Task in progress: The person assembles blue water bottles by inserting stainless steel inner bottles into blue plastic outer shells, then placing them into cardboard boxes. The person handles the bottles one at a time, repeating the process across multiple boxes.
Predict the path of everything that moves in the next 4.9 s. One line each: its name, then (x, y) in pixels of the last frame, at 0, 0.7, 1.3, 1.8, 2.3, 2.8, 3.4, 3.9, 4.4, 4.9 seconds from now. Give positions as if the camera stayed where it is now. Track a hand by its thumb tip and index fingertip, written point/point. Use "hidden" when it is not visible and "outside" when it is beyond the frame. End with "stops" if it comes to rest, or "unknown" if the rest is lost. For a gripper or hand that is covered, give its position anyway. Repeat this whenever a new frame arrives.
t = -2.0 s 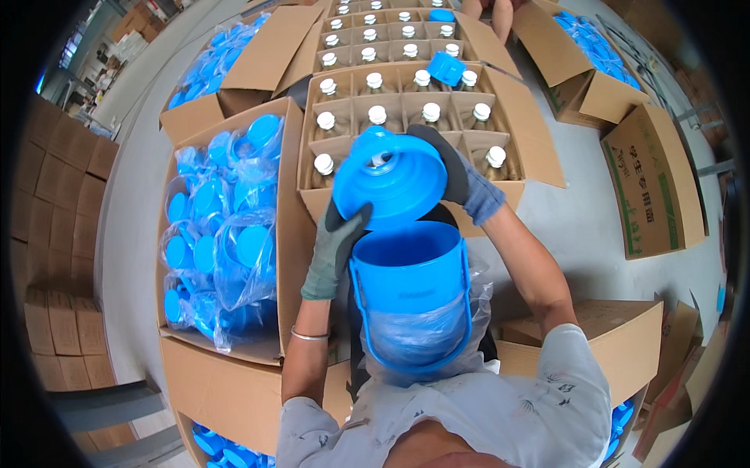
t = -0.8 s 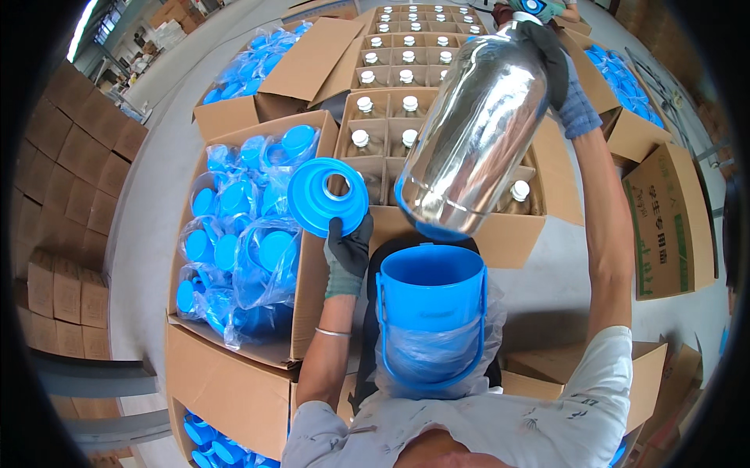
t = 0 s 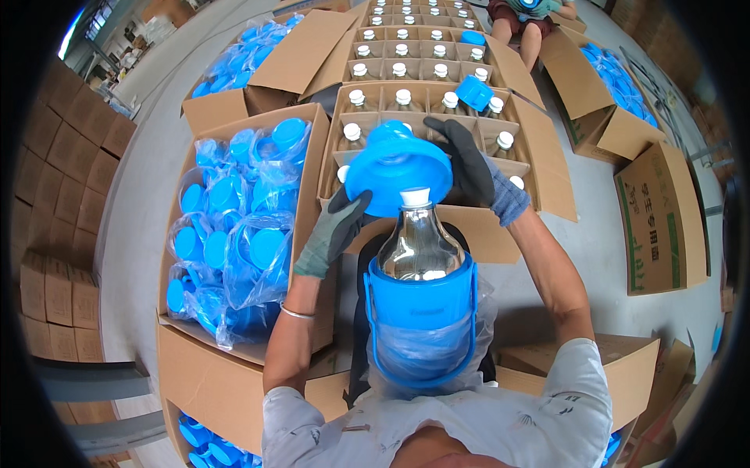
blue thermos shell in plastic bag: (422, 322) (420, 323) (431, 338) (443, 334) (427, 330) (435, 358) (444, 337) stops
blue funnel-shaped thermos top: (398, 172) (418, 235) (434, 244) (451, 244) (430, 241) (461, 282) (472, 242) (471, 246) (474, 259) (465, 255)
silver inner bottle with white stopper: (420, 246) (410, 193) (439, 191) (448, 194) (422, 196) (467, 224) (475, 204) (480, 192) stops
left hand: (361, 199)/(364, 186) (392, 251)/(393, 216) (391, 216)/(403, 195) (430, 255)/(424, 219) (429, 241)/(392, 206) (407, 250)/(420, 237) (435, 327)/(444, 319) (427, 338)/(439, 319) (488, 387)/(479, 339) (432, 352)/(440, 320)
right hand: (437, 151)/(424, 124) (434, 204)/(414, 184) (454, 232)/(454, 190) (472, 211)/(442, 192) (441, 211)/(425, 187) (485, 298)/(450, 189) (459, 212)/(458, 183) (464, 213)/(450, 193) (464, 226)/(454, 197) (458, 231)/(443, 203)

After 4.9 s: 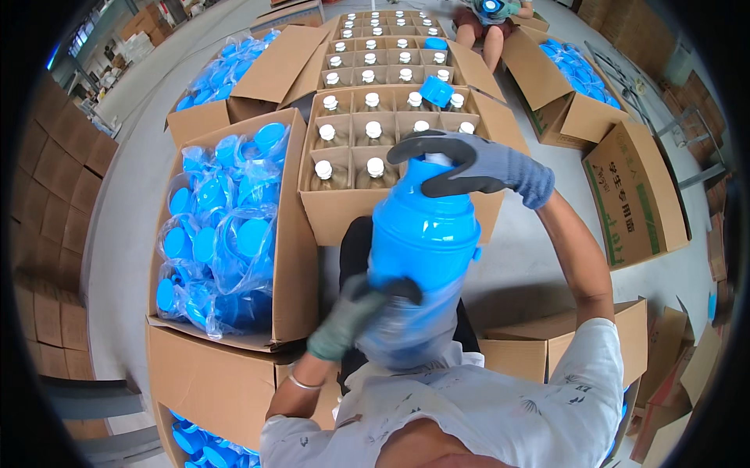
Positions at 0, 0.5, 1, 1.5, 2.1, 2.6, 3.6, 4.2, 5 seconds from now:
blue thermos shell in plastic bag: (416, 287) (419, 284) (420, 284) (408, 305) (411, 279) (409, 260) (361, 225) (212, 273) (250, 312)
blue funnel-shaped thermos top: (428, 205) (430, 203) (419, 214) (394, 214) (317, 262) (331, 278) (357, 305) (186, 198) (248, 310)
silver inner bottle with white stopper: (437, 158) (435, 157) (417, 169) (394, 180) hidden hidden (358, 329) (174, 163) (247, 309)
left hand: (410, 297)/(415, 273) (431, 294)/(421, 259) (455, 327)/(447, 272) (433, 284)/(468, 269) (343, 238)/(342, 204) (362, 239)/(370, 235) (333, 260)/(317, 228) (191, 283)/(174, 263) (223, 288)/(196, 273)
right hand: (419, 183)/(405, 164) (420, 175)/(404, 155) (400, 185)/(390, 173) (379, 208)/(368, 184) (459, 171)/(462, 132) (470, 250)/(454, 231) (377, 279)/(343, 252) (215, 159)/(213, 164) (284, 315)/(269, 303)

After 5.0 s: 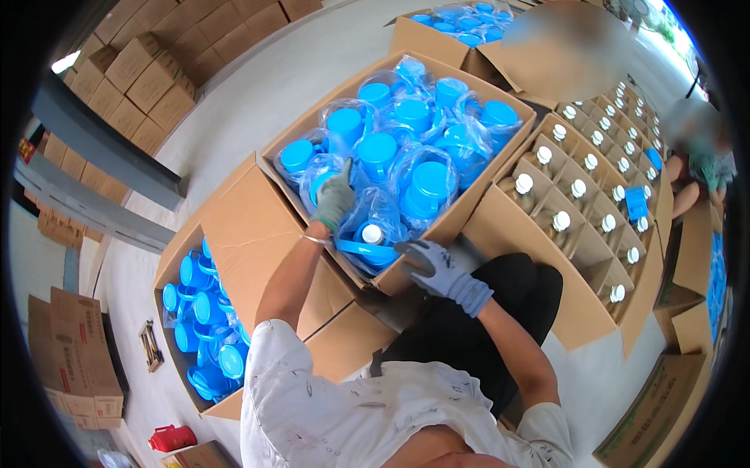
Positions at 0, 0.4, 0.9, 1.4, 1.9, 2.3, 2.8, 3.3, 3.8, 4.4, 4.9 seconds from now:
blue thermos shell in plastic bag: (326, 190) (409, 171) (595, 394) (540, 349) (523, 333) (535, 337) (524, 341) (516, 347) (514, 344) (517, 334) (517, 334)
blue cup-shaped thermos cap: (323, 187) (369, 85) (651, 281) (589, 261) (581, 234) (595, 210) (370, 236) (368, 228) stops
blue funnel-shaped thermos top: hidden (363, 146) (617, 331) (570, 308) (561, 273) (573, 268) (581, 268) (577, 271) (582, 270) (581, 247) (536, 202)
left hand: (359, 194)/(346, 161) outside (672, 179)/(680, 147) (593, 295)/(626, 244) (575, 214)/(578, 176) (584, 246)/(577, 164) (368, 247)/(360, 228) (564, 261)/(576, 239) (547, 249)/(568, 231) (548, 244)/(551, 218) (522, 211)/(520, 210)
right hand: (407, 270)/(402, 248) (444, 229)/(493, 135) (526, 374)/(536, 336) (593, 257)/(602, 222) (620, 247)/(610, 228) (609, 232)/(621, 184) (612, 258)/(602, 237) (597, 269)/(604, 234) (626, 274)/(633, 249) (610, 250)/(609, 225) (609, 289)/(626, 278)

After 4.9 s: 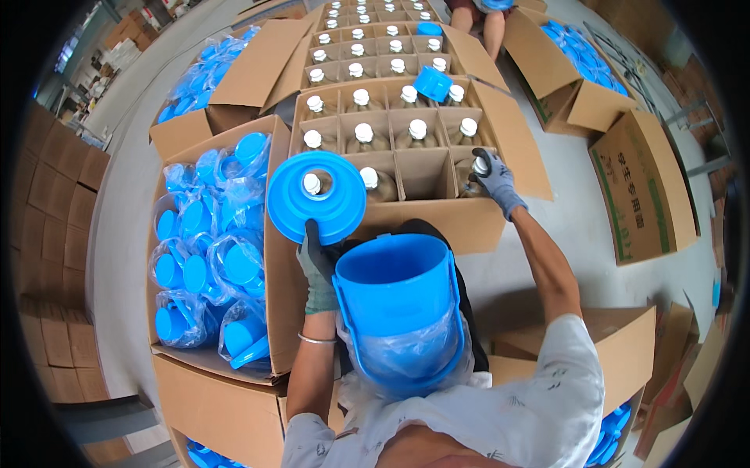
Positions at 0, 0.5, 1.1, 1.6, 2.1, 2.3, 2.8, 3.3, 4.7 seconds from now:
blue thermos shell in plastic bag: (401, 314) (401, 314) (401, 314) (401, 314) (404, 337) (405, 333) (422, 348) (412, 330) (434, 320)
blue funnel-shaped thermos top: (316, 198) (293, 207) (303, 178) (370, 220) (381, 240) (385, 237) (422, 286) (445, 228) (460, 242)
silver inner bottle with white stopper: (476, 175) (462, 94) (368, 219) (367, 211) (367, 202) (370, 198) (427, 227) (465, 178) hidden
left hand: (307, 224)/(315, 214) (302, 227)/(313, 209) (295, 200)/(301, 192) (327, 235)/(328, 204) (363, 257)/(343, 222) (378, 251)/(344, 218) (375, 282)/(392, 267) (397, 355)/(408, 307) (426, 340)/(425, 306)
right hand: (471, 172)/(477, 148) outside (351, 137)/(340, 119) (370, 195)/(364, 170) (395, 209)/(372, 184) (398, 203)/(371, 184) (432, 265)/(394, 183) (451, 209)/(439, 171) (458, 228)/(437, 181)

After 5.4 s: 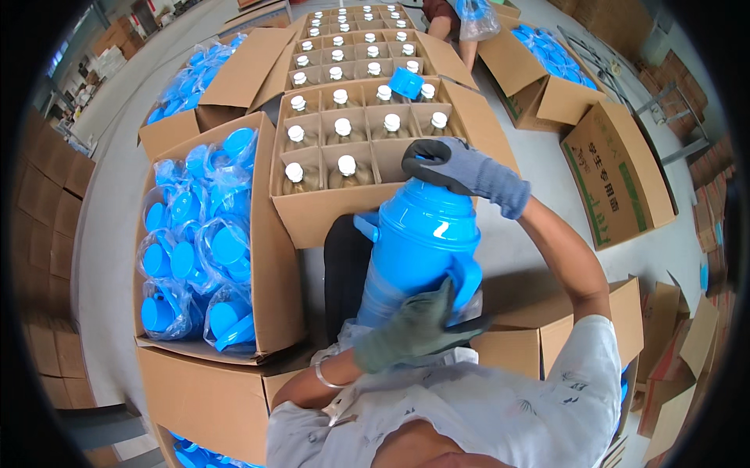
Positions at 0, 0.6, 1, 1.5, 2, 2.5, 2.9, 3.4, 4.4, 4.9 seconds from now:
blue thermos shell in plastic bag: (412, 281) (398, 294) (378, 308) (349, 250) (383, 258) (402, 268) (311, 217) (185, 302) (196, 315) (196, 315)
blue funnel-shaped thermos top: (431, 208) (412, 210) (366, 245) (276, 281) (303, 305) (329, 327) (347, 319) (214, 233) (190, 298) (183, 324)
silver inner bottle with white stopper: hidden (416, 162) (355, 213) hidden hidden hidden hidden hidden hidden (177, 324)
left hand: (459, 326)/(439, 274) (383, 328)/(391, 275) (404, 279)/(433, 268) (261, 249)/(257, 228) (294, 272)/(302, 260) (331, 282)/(324, 271) (288, 291)/(287, 280) (233, 285)/(231, 266) (162, 305)/(164, 290) (159, 295)/(145, 285)
right hand: (421, 190)/(407, 165) (395, 191)/(375, 163) (336, 238)/(323, 212) (474, 213)/(463, 186) (437, 264)/(404, 260) (453, 192)/(450, 174) (434, 199)/(417, 171) (226, 211)/(231, 197) (242, 256)/(226, 242) (317, 295)/(302, 281)

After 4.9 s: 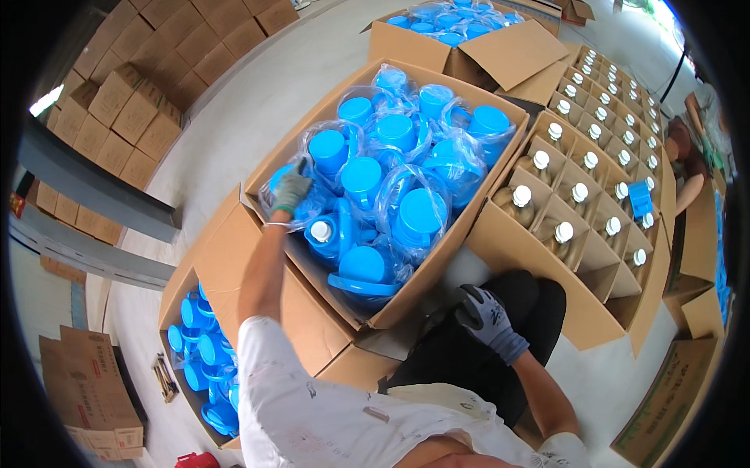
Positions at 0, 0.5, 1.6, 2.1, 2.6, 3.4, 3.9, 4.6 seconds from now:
blue thermos shell in plastic bag: (295, 197) (310, 201) (539, 370) (524, 349) (538, 343) (543, 366) (533, 350) (545, 361)
blue cup-shaped thermos cap: (286, 184) (272, 91) (657, 353) (611, 291) (320, 213) (379, 264) stops
right hand: (458, 314)/(458, 292) (458, 259)/(522, 138) (625, 297)/(621, 272) (625, 274)/(642, 240) (625, 333)/(639, 312) (613, 299)/(608, 271) (602, 275)/(607, 249) (618, 294)/(616, 264)

